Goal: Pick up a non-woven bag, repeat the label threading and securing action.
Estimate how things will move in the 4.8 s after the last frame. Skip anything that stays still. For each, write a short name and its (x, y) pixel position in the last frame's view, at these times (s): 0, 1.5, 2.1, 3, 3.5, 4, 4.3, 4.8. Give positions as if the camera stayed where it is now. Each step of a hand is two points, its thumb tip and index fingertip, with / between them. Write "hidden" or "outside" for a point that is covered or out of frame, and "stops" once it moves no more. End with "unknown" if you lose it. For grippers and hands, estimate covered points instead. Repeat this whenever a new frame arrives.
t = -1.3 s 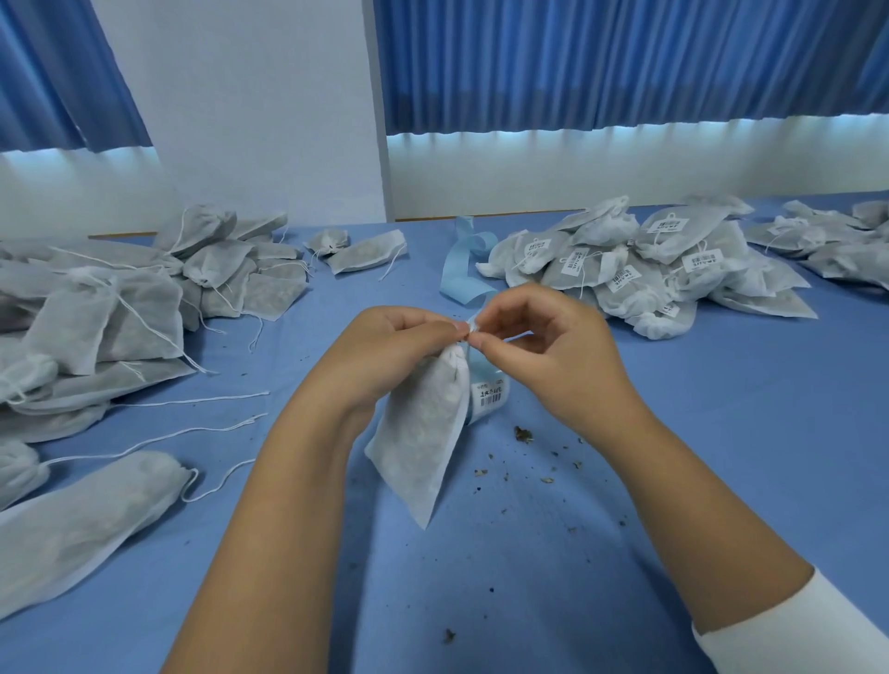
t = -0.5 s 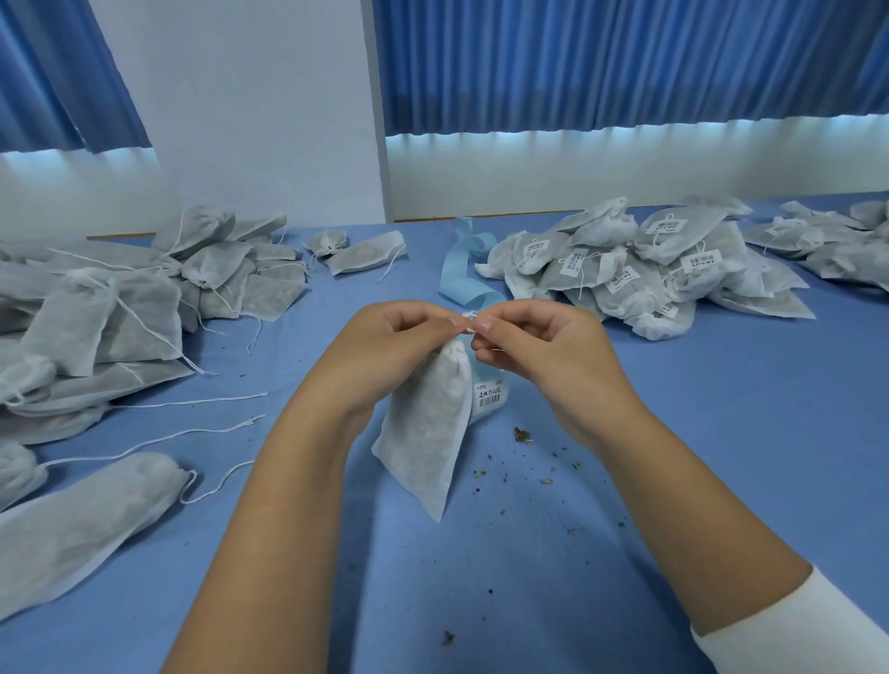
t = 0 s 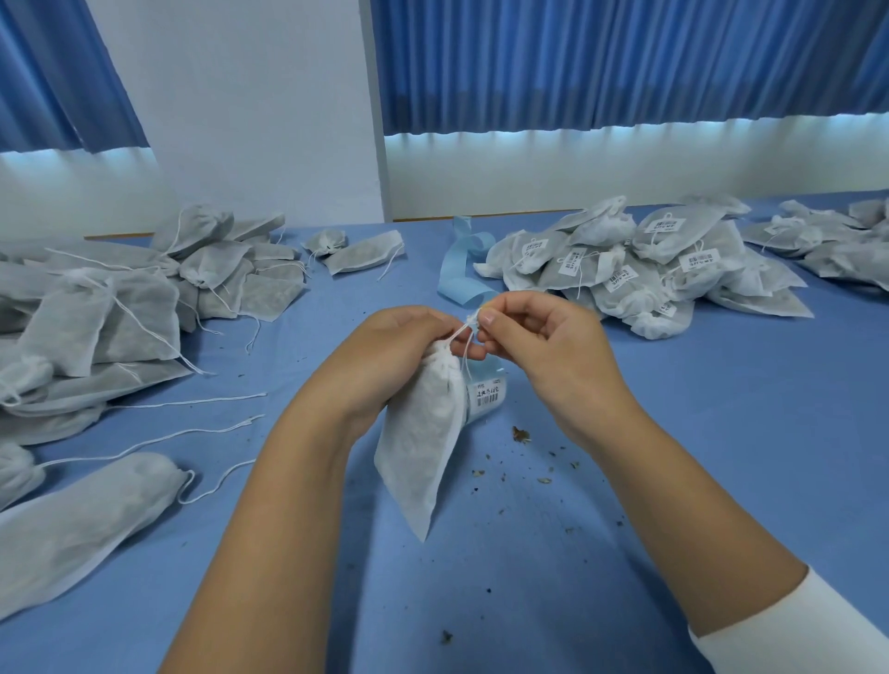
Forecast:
white non-woven drawstring bag: (422, 434) (446, 405) (442, 343) (435, 330) (416, 329) (427, 321) (423, 329) (421, 331)
label roll with blue backing strip: (481, 391) (481, 391) (481, 391) (481, 391) (442, 396) stops
white barcode label: (486, 395) (486, 395) (486, 395) (486, 395) (468, 391) (451, 389) stops
left hand: (453, 324)/(480, 339) (445, 329)/(462, 303) (428, 268)/(414, 262) (422, 301)/(419, 312) (381, 307)/(381, 320) (389, 293)/(391, 325) (388, 304)/(396, 329) (387, 308)/(393, 331)
right hand: (481, 317)/(479, 319) (532, 274)/(524, 277) (456, 325)/(452, 330) (508, 324)/(491, 311) (473, 389)/(480, 366) (443, 395)/(447, 370) (465, 382)/(454, 364) (462, 371)/(452, 356)

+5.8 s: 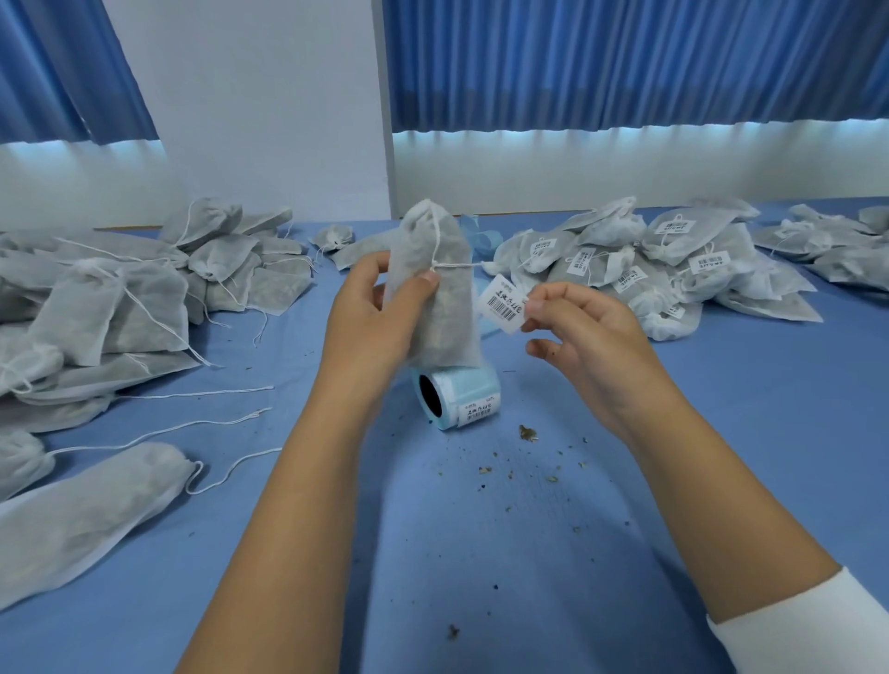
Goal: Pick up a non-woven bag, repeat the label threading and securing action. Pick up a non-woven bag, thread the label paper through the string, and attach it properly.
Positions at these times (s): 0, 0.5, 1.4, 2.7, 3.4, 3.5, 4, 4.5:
white non-woven drawstring bag: (436, 289) (479, 360) (480, 366) (561, 199) (560, 215) stops
white non-woven drawstring bag: (371, 248) (371, 248) (371, 248) (371, 248) (371, 248) (371, 248) (367, 248) (344, 248)
left hand: (426, 268)/(422, 263) (486, 328)/(484, 323) (475, 290)/(479, 320) (410, 287)/(414, 304) (343, 321)/(353, 320) (340, 323)/(348, 322) (333, 318)/(339, 313) (320, 273)/(313, 250)
right hand: (520, 306)/(523, 312) (512, 303)/(514, 318) (507, 305)/(488, 307) (591, 271)/(598, 234) (377, 274)/(386, 281) (378, 273)/(382, 293) (396, 265)/(389, 262) (357, 226)/(349, 220)

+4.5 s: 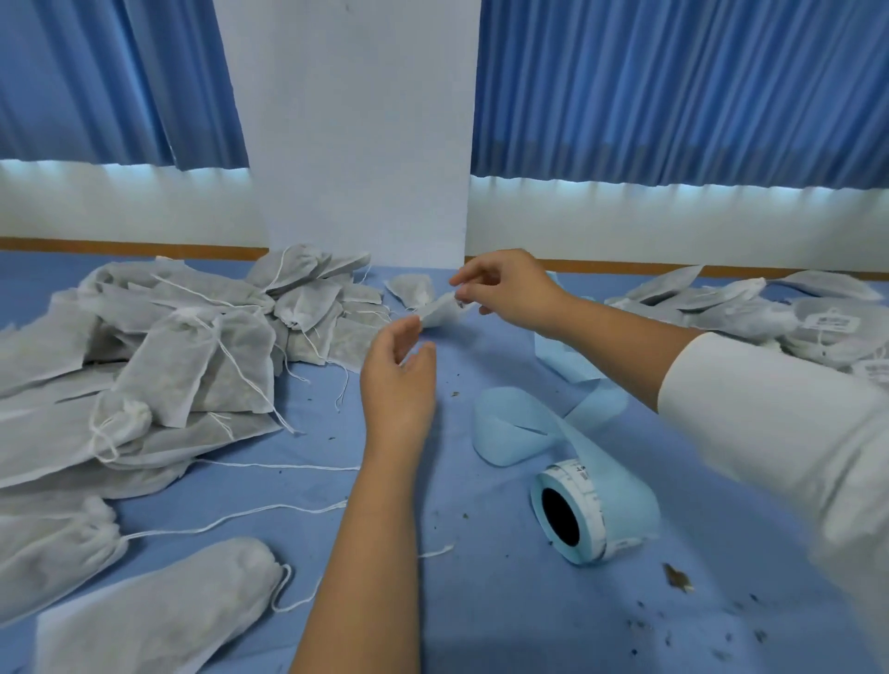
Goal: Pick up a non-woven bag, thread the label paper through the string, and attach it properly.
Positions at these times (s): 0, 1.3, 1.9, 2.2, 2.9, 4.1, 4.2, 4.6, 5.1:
white non-woven drawstring bag: (440, 310) (389, 436) (597, 536) (556, 537) (616, 566) (601, 578) (599, 578) (605, 573) (611, 558)
left hand: (424, 343)/(419, 317) (528, 381)/(537, 383) (620, 398)/(664, 426) (599, 423)/(622, 421) (648, 449)/(668, 474) (628, 450)/(636, 479) (628, 451)/(632, 476) (641, 450)/(652, 471) (628, 429)/(662, 453)
right hand: (464, 292)/(455, 284) (590, 395)/(573, 396) (640, 406)/(637, 416) (628, 452)/(604, 451) (656, 441)/(685, 423) (639, 463)/(666, 466) (641, 463)/(667, 461) (637, 465)/(674, 447) (640, 450)/(645, 440)

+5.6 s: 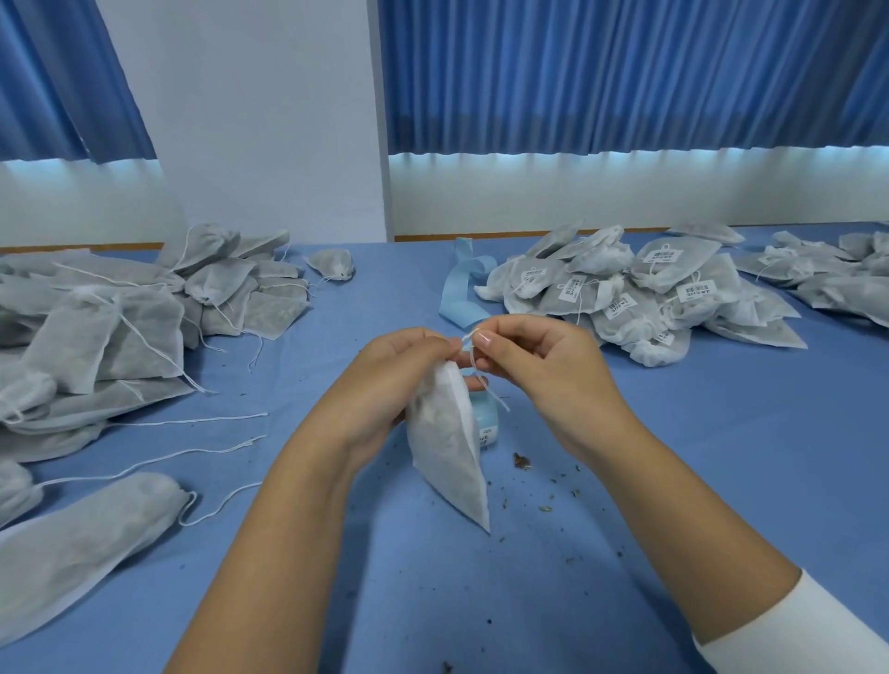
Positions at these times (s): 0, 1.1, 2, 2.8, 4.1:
white non-woven drawstring bag: (447, 438) (432, 452) (418, 459) (424, 407) (432, 345)
label roll with blue backing strip: (483, 420) (483, 420) (483, 420) (483, 420) (453, 429)
white barcode label: (488, 435) (488, 435) (488, 435) (488, 435) (456, 421)
left hand: (461, 342)/(464, 357) (458, 352)/(471, 358) (487, 371)/(483, 375) (430, 347)/(438, 327) (391, 305)/(390, 329)
right hand: (477, 338)/(468, 347) (485, 324)/(475, 330) (509, 313)/(511, 322) (521, 285)/(512, 288) (453, 406)/(469, 388)

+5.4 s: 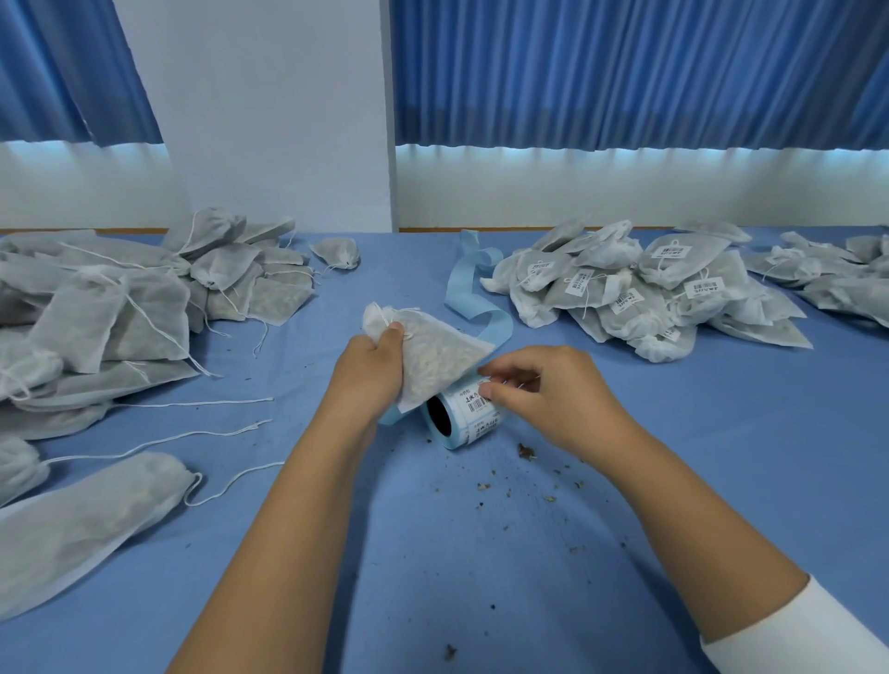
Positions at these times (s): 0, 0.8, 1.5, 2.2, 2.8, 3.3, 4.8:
white non-woven drawstring bag: (431, 356) (435, 356) (434, 362) (478, 377) (483, 383) (496, 370) (679, 183)
label roll with blue backing strip: (461, 414) (461, 414) (469, 432) stops
white barcode label: (475, 400) (479, 398) (498, 373) (494, 319) (495, 345) (495, 332) (700, 164)
left hand: (389, 318)/(392, 348) (392, 317)/(392, 344) (393, 328)/(398, 355) (487, 341)/(473, 329) (504, 354)/(492, 345) (478, 308)/(492, 340) (427, 302)/(437, 311)
right hand: (481, 388)/(477, 369) (488, 380)/(478, 372) (513, 354)/(515, 363) (513, 319)/(514, 319) (488, 352)/(507, 344) (504, 323)/(478, 328) (663, 226)/(675, 206)

